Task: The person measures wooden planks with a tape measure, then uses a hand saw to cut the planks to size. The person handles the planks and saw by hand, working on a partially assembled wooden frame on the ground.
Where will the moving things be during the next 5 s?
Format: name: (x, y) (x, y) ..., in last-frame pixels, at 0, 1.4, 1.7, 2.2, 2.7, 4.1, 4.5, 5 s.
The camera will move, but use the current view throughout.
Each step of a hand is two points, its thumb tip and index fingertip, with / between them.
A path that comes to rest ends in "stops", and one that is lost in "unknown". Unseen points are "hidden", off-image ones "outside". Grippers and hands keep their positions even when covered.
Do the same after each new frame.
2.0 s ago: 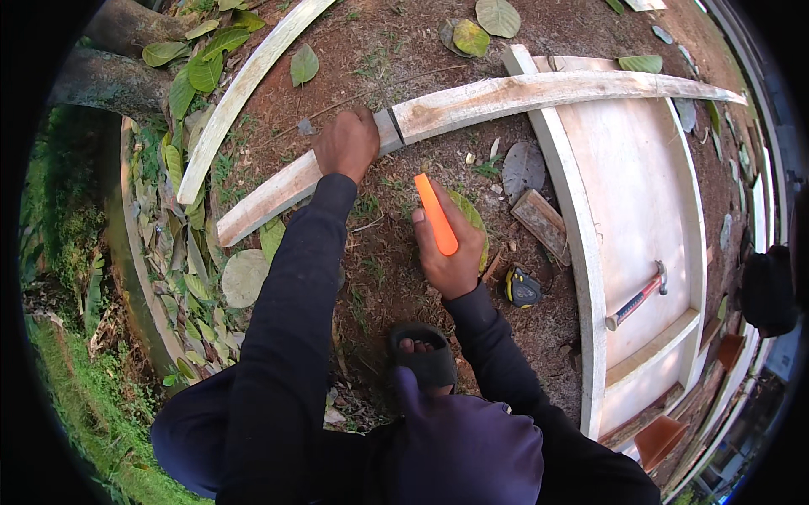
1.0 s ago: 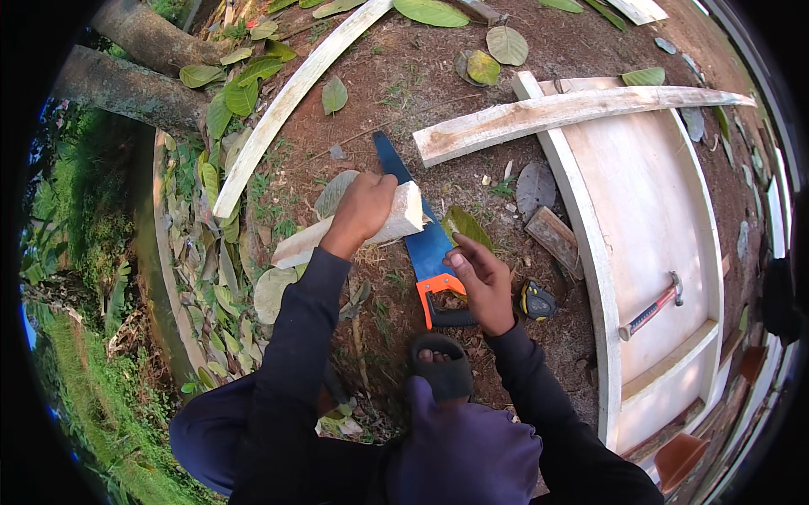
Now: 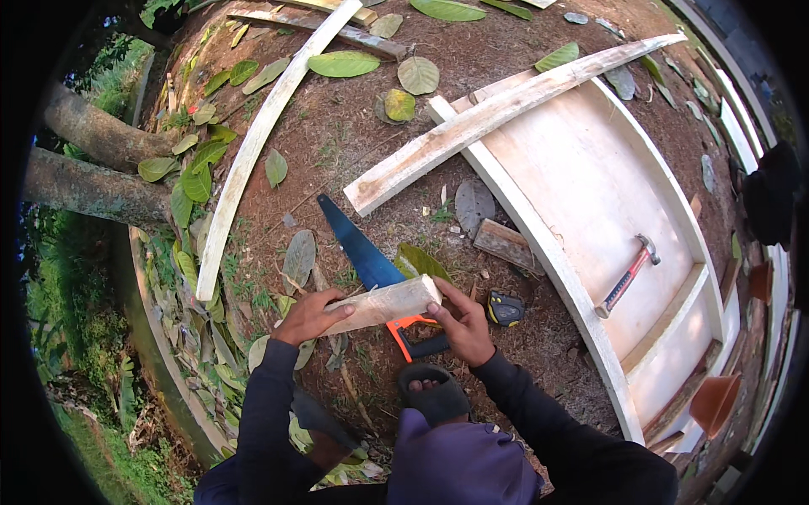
short wood piece with grey bark edge: (379, 306) (594, 193) (602, 199) (602, 206) (602, 209) (544, 84) (478, 67) (493, 67)
left hand: (354, 313)/(342, 302) (592, 210)/(572, 192) (601, 212)/(584, 197) (598, 221)/(585, 204) (596, 226)/(585, 210) (546, 100)/(534, 83) (468, 76)/(463, 66) (488, 77)/(480, 68)
right hand: (431, 308)/(432, 280) (607, 321)/(614, 317) (608, 321)/(614, 319) (607, 324)/(611, 324) (605, 327)/(611, 327) (608, 327)/(605, 332) (612, 330)/(607, 338) (613, 337)/(607, 345)

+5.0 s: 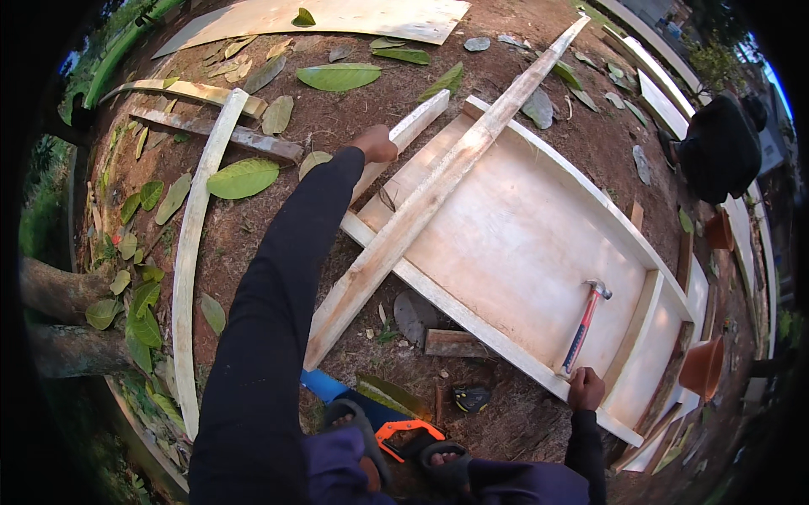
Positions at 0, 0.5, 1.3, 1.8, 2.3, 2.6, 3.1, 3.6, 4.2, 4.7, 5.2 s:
short wood piece with grey bark edge: (392, 141) (399, 145) (408, 159) (405, 157) (403, 157) (409, 157) (374, 113) (389, 251) (391, 242) (336, 332) (245, 394)
long pale wooden plank: (453, 170) (453, 170) (453, 170) (453, 170) (453, 170) (453, 170) (453, 170) (453, 170) (453, 170) (464, 202) (374, 309)
left hand: (388, 156)/(378, 145) (389, 156)/(384, 146) (405, 172)/(396, 162) (401, 175)/(387, 164) (409, 168)/(387, 166) (413, 171)/(390, 164) (379, 132)/(362, 129) (369, 308)/(345, 269) (344, 318)/(321, 292) (304, 411)/(279, 383) (255, 465)/(226, 449)

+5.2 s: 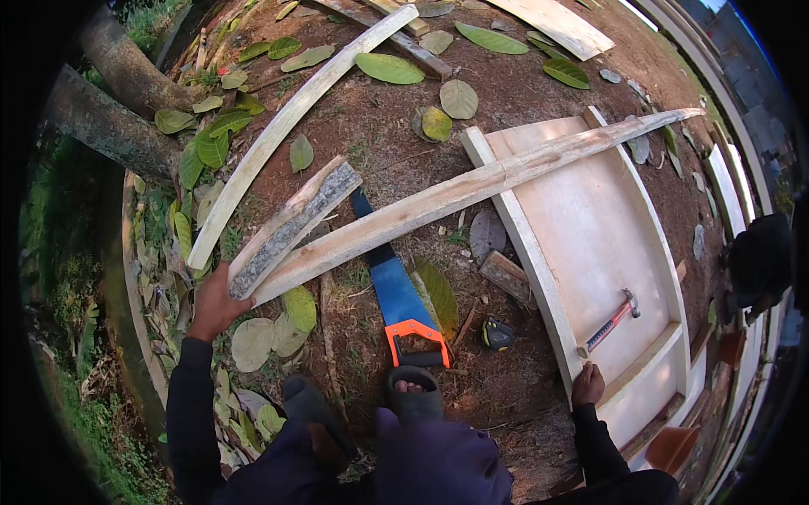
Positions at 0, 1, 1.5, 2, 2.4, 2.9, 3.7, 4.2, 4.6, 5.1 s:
short wood piece with grey bark edge: (293, 227) (337, 239) (319, 249) (320, 245) (318, 246) (321, 245) (312, 245) (319, 252) (339, 224) (351, 220)
long pale wooden plank: (493, 179) (470, 183) (479, 180) (488, 169) (499, 163) (516, 157) (510, 161) (476, 177) stops
left hand: (252, 300)/(233, 270) (263, 268)/(249, 238) (264, 295)/(255, 286) (263, 288)/(260, 293) (263, 287)/(261, 293) (268, 286)/(256, 296) (255, 289)/(245, 280) (265, 274)/(233, 236) (331, 260)/(314, 221) (330, 253)/(314, 223)
right hand: (590, 362)/(583, 369) (419, 232)/(393, 178) (429, 229)/(408, 191) (427, 230)/(405, 193) (425, 231)/(403, 195) (430, 228)/(401, 193) (420, 227)/(396, 195) (391, 230)/(376, 202) (358, 226)/(348, 209) (373, 316)/(371, 292)

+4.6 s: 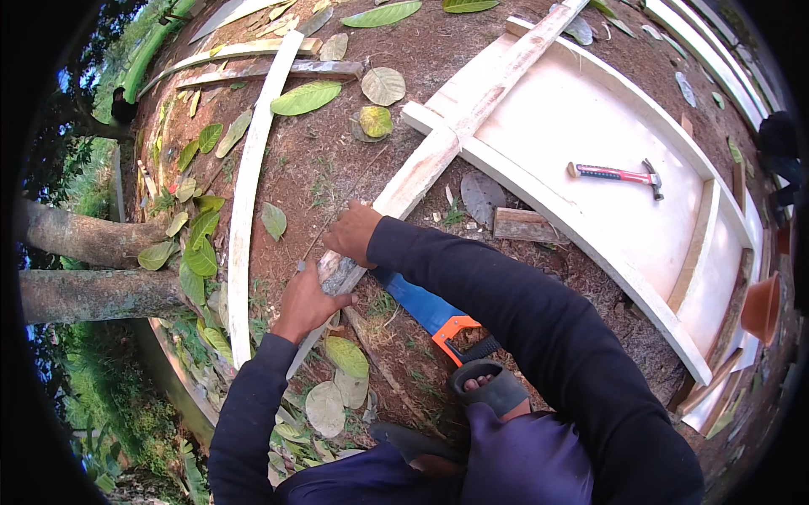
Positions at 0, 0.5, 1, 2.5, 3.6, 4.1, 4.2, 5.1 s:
hand saw with orange handle: (430, 311) (430, 311) (433, 305) (476, 283) (454, 266) (441, 257) (441, 259) (436, 243)
short wood piece with grey bark edge: (341, 263) (354, 250) stops
right hand: (360, 254)/(343, 244) (415, 333)/(401, 311) (497, 350)/(479, 333) (510, 337)/(508, 295) (502, 329)/(498, 289) (487, 312)/(479, 272) (486, 311)/(479, 270) (481, 301)/(474, 264)

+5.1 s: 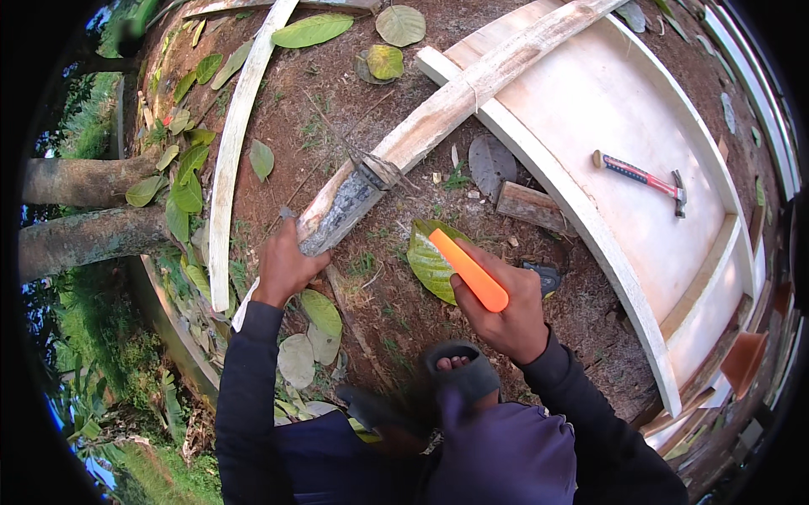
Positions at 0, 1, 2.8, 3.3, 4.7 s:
hand saw with orange handle: (423, 221) (399, 202) (396, 211) (404, 217) (479, 195)
short wood piece with grey bark edge: (339, 207) (339, 211) (636, 205) stops
left hand: (326, 256)/(298, 233) (328, 257)/(300, 237) (612, 233)/(644, 198) (371, 213)/(364, 233) (382, 188)/(354, 165)
right hand: (463, 297)/(463, 254) (432, 269)/(433, 225) (420, 270)/(424, 239) (426, 266)/(426, 227) (522, 282)/(529, 236)

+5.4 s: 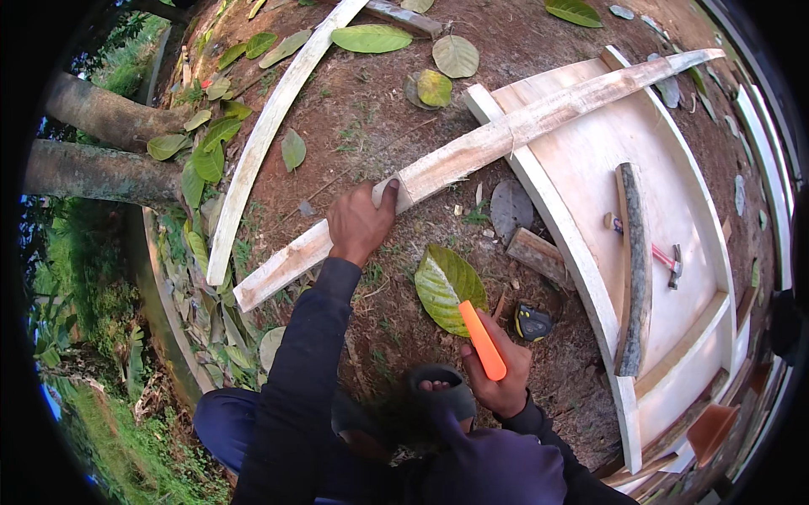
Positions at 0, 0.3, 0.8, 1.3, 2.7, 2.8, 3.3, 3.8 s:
hand saw with orange handle: (455, 284) (455, 283) (458, 283) (464, 286) (447, 255) (419, 207) (429, 232) (455, 274)
left hand: (394, 185)/(371, 196) (391, 175)/(370, 196) (390, 172)/(370, 196) (388, 172)/(369, 191) (375, 168)/(370, 195) stops
right hand: (465, 349)/(476, 310) (466, 349)/(479, 306) (474, 354)/(484, 311) (483, 355)/(492, 313) (458, 311)/(467, 272) (433, 267)/(443, 231) (444, 291)/(451, 252) (474, 336)/(481, 299)

